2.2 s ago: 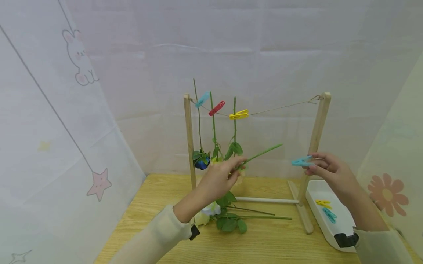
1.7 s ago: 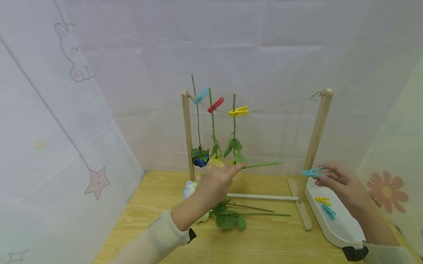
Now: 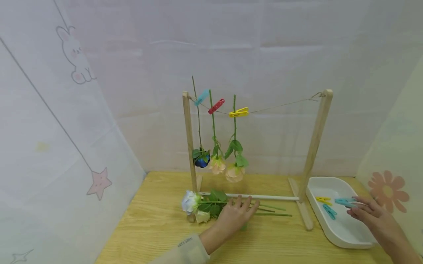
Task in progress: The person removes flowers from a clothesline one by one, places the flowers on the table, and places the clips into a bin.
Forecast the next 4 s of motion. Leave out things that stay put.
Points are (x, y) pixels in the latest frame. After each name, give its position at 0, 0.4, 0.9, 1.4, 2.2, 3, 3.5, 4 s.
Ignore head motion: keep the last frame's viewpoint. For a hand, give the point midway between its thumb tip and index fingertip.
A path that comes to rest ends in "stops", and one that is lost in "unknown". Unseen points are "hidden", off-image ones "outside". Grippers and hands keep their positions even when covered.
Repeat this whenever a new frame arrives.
light blue clothespin: (345, 202) (346, 204) (348, 206) (348, 207) (338, 229) stops
left hand: (247, 205) (250, 207) (248, 210) (249, 211) (243, 199) (232, 167) (227, 153) (228, 135)
right hand: (348, 204) (349, 206) (349, 206) (348, 207) (347, 197) (324, 170) (310, 156) (293, 138)

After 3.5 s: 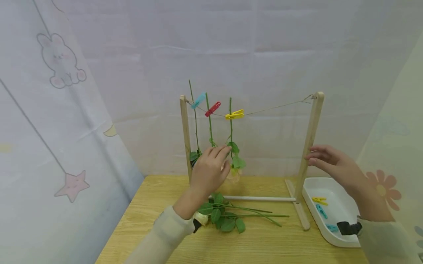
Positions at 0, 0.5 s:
left hand: (224, 154) (225, 136)
right hand: (304, 156) (287, 139)

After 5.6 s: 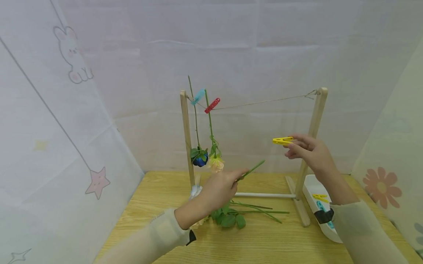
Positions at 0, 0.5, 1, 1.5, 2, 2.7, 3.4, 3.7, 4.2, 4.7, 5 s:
large peach rose: (218, 199) (212, 208) (215, 217) (216, 220) (217, 220) (218, 220) (220, 221) (220, 221) (222, 224) stops
yellow clothespin: (283, 141) (295, 152) (303, 160) (312, 171) (324, 182) (336, 193) (342, 197) (343, 199) (334, 207) stops
left hand: (238, 176) (240, 198) (248, 210) (252, 212) (253, 214) (254, 215) (254, 214) (253, 211) (247, 204) (232, 185) (225, 176)
right hand: (282, 141) (296, 152) (306, 160) (315, 171) (326, 183) (339, 194) (344, 197) (345, 197) (348, 199) (339, 187) (330, 176)

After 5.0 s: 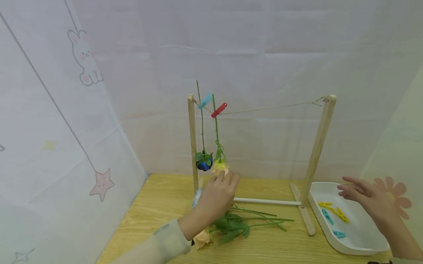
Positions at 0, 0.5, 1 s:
left hand: (230, 181) (219, 160) (212, 144)
right hand: (337, 184) (321, 168) (304, 152)

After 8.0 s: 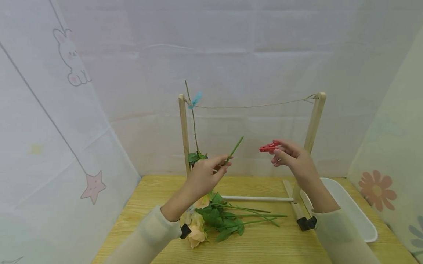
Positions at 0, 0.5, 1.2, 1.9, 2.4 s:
small peach-yellow rose: (211, 178) (215, 188) (215, 197) (216, 207) (217, 210)
red clothespin: (269, 147) (286, 157) (311, 173) (326, 184) (338, 193)
left hand: (224, 163) (232, 171) (244, 188) (245, 204) (248, 208)
right hand: (268, 146) (286, 156) (312, 172) (327, 184) (338, 193)

